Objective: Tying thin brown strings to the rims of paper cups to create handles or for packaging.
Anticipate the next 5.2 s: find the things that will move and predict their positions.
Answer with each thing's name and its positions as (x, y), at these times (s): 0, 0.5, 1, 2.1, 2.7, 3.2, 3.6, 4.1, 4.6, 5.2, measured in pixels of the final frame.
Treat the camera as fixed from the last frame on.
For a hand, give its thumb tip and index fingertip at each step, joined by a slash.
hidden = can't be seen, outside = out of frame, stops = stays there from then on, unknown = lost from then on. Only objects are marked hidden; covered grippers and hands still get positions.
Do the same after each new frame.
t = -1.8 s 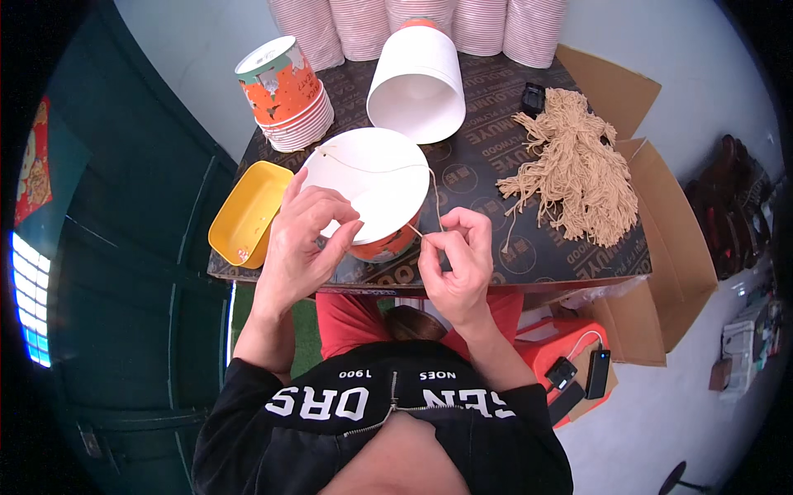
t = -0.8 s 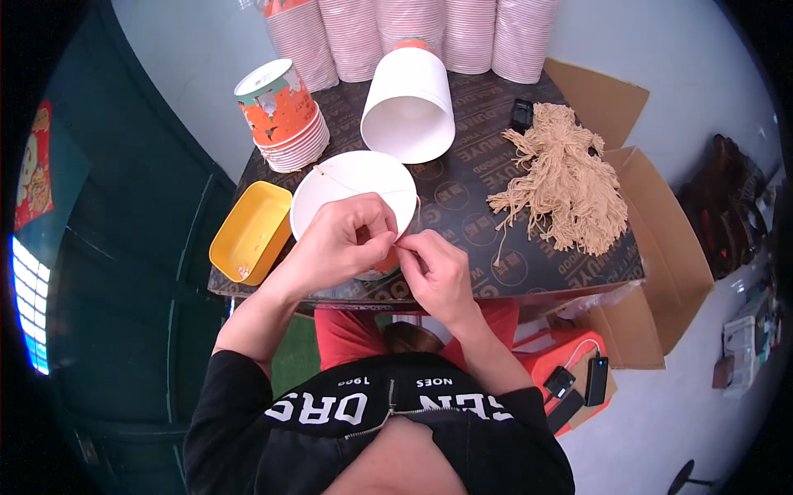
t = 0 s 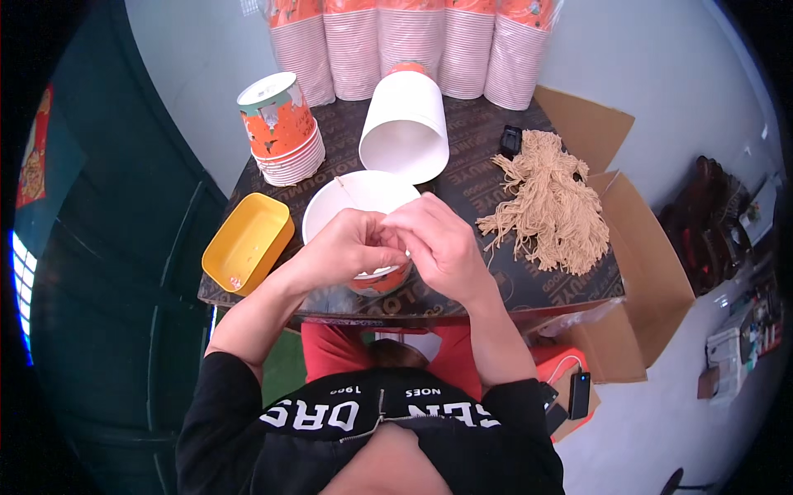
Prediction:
thin brown string: (358, 207) (343, 197) (334, 201) (345, 203) (387, 240) (353, 198) (359, 208) (357, 204) (389, 218) (389, 220)
left hand: (399, 256)/(397, 253) (401, 245)/(395, 245) (399, 244)/(391, 240) (389, 241)/(383, 239) (379, 227)/(373, 231) (386, 246)/(384, 242) (381, 254)/(375, 250) (386, 251)/(387, 247) (382, 266)/(383, 265) (385, 262)/(383, 261)
right hand: (405, 233)/(394, 219) (415, 246)/(416, 235) (409, 252)/(414, 249) (405, 240)/(404, 235) (411, 269)/(413, 267) (402, 254)/(403, 247) (408, 249)/(410, 248) (401, 261)/(405, 258) (406, 255)/(412, 251) (399, 265)/(400, 258)

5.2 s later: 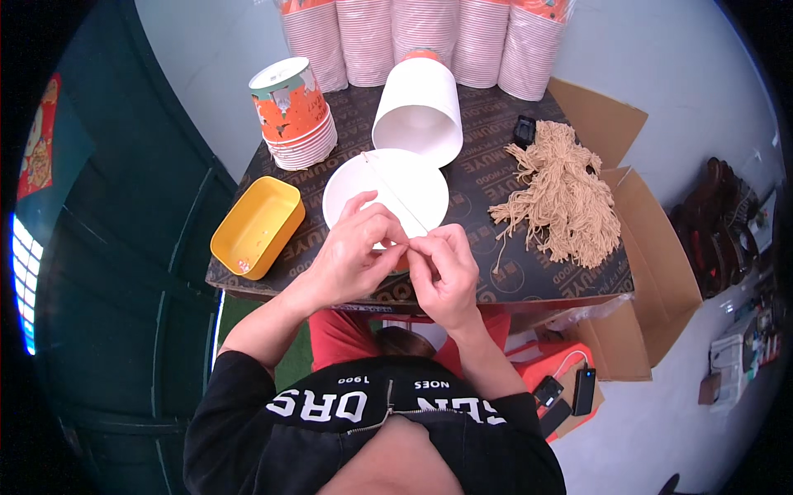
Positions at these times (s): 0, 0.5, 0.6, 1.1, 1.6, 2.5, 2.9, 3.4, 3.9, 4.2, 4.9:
orange paper cup with white inside: (385, 204) (392, 208) (393, 207) (393, 209) (393, 209) (377, 160) (198, 103) (230, 70) (267, 79) (269, 75) (290, 97)
thin brown string: (403, 204) (406, 208) (408, 207) (424, 211) (448, 219) (445, 176) hidden hidden hidden hidden hidden
left hand: (398, 247)/(395, 245) (397, 250)/(401, 242) (398, 256)/(403, 245) (394, 254)/(399, 253) (380, 259)/(383, 263) (333, 182)/(318, 198) (206, 108)/(203, 112) (269, 67)/(264, 69) (316, 99)/(309, 97) (303, 57)/(288, 32) (328, 92)/(316, 68)
right hand: (411, 251)/(413, 243) (415, 252)/(417, 251) (416, 251)/(418, 250) (430, 245)/(434, 245) (451, 236)/(453, 241) (516, 255)/(511, 248) (519, 258)/(515, 253) (512, 263)/(508, 259) (505, 264)/(500, 259) stops

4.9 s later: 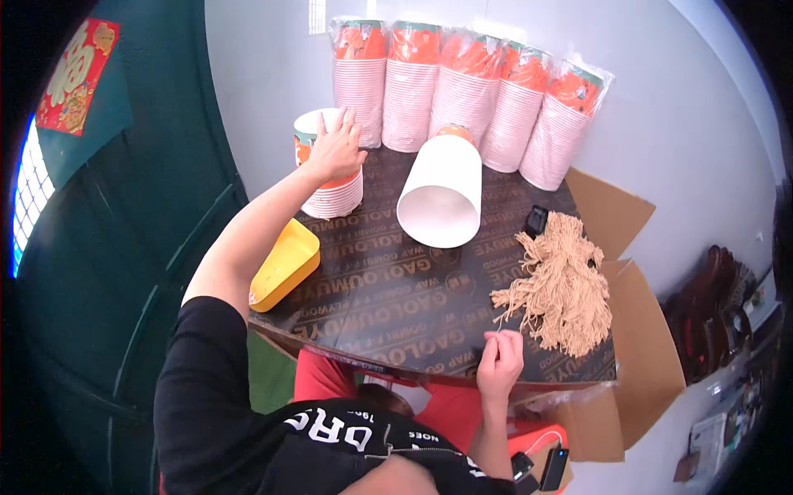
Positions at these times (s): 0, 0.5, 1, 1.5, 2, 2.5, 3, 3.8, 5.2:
orange paper cup with white inside: (439, 214) (439, 214) (440, 215) (442, 221) (426, 248) (413, 289) (395, 289) stops
thin brown string: (502, 324) (502, 324) (502, 324) (502, 324) (502, 324) (502, 324) (502, 324) (501, 314) (477, 349)
left hand: (362, 150)/(356, 123) (392, 210)/(385, 199) (408, 217)/(402, 214) (407, 224)/(402, 224) (386, 209)/(396, 207) (336, 284)/(351, 218) (351, 308)/(359, 278) (319, 297)/(328, 291) (393, 373)/(391, 373)
right hand: (494, 338)/(491, 334) (482, 260)/(488, 248) (478, 237)/(483, 237) (479, 243)/(484, 247) (481, 242)/(487, 263) (464, 266)/(466, 276) (499, 277)/(489, 288) (473, 344)/(479, 345) (407, 379)/(409, 378)

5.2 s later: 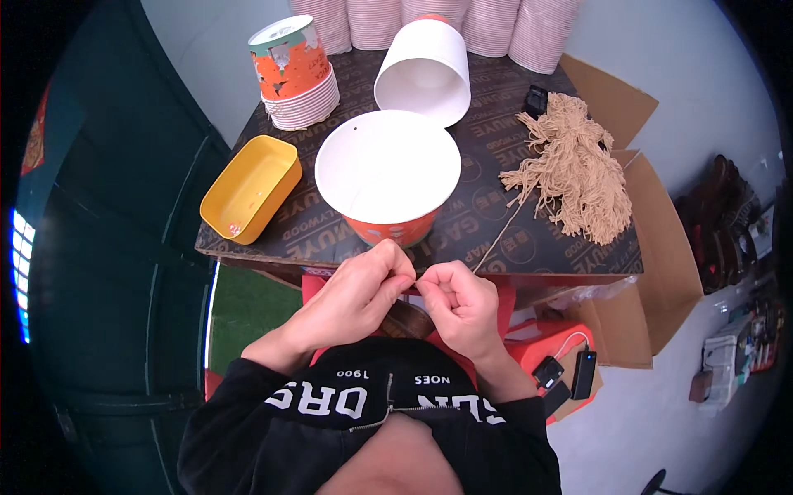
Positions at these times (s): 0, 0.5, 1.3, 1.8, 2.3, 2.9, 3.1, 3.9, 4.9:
orange paper cup with white inside: (388, 177) (388, 177) (388, 177) (388, 175) (385, 172) (392, 173) (394, 174) (391, 172) (400, 159)
thin brown string: (498, 236) (512, 218) (510, 216) (509, 217) (503, 209) (452, 181) (454, 185) (452, 174) (442, 174)
left hand: (403, 279)/(401, 279) (350, 231)/(352, 227) (379, 203)/(394, 175) (413, 209)/(414, 210) (430, 204)/(425, 213) (443, 199)/(440, 199) (446, 192)/(439, 193) (441, 187)/(434, 183) (427, 177)/(424, 170)
right hand: (421, 284)/(423, 283) (444, 236)/(451, 238) (435, 227)/(444, 232) (431, 226)/(440, 225) (431, 216)/(434, 217) (467, 201)/(459, 202) (475, 188)/(466, 179) (454, 196)/(459, 193) (450, 176)/(439, 162)

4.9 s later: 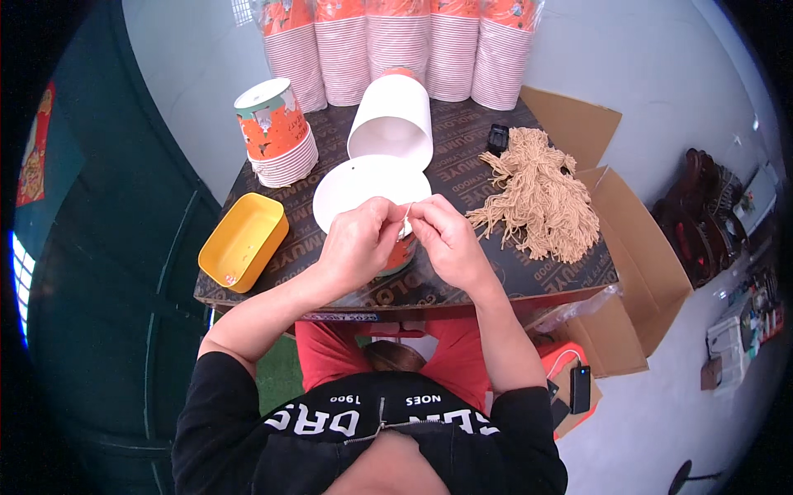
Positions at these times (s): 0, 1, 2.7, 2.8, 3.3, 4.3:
thin brown string: (408, 220) (409, 231) (473, 237) (472, 239) (427, 243) (434, 236)
left hand: (396, 224)/(393, 218) (386, 213)/(384, 215) (395, 233)/(394, 229) (393, 235)/(393, 231) (395, 237)/(391, 235) (314, 213)/(340, 200)
right hand: (416, 221)/(406, 210) (420, 261)/(414, 256) (409, 239)/(409, 239) (411, 239)/(408, 241) (426, 248)/(429, 243) (462, 234)/(455, 231)

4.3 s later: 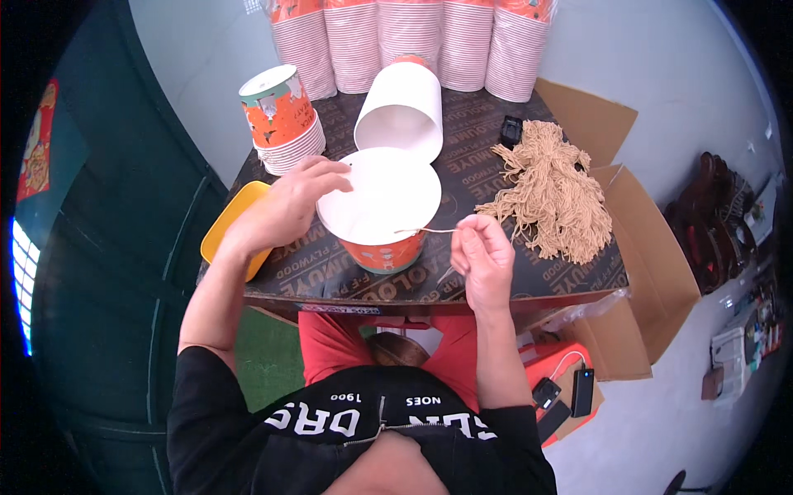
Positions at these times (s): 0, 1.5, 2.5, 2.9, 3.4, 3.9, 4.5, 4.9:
orange paper cup with white inside: (379, 208) (388, 189) (388, 189) (385, 198) (372, 213) stops
thin brown string: (437, 230) (428, 232) (457, 226) (469, 207) (428, 228) (423, 229) (394, 159) (385, 159)
left hand: (314, 205)/(341, 191) (415, 301)/(420, 302) (354, 238)/(354, 210) (357, 240)/(361, 230) (358, 241)/(364, 236) (371, 227)/(377, 222) (391, 241)/(405, 232) (393, 239)/(393, 240)
right hand: (466, 230)/(460, 226) (446, 302)/(417, 255) (476, 247)/(478, 250) (528, 229)/(527, 230) (426, 255)/(434, 254) (417, 250)/(423, 251) (408, 245)/(417, 245) (408, 245)/(414, 244)

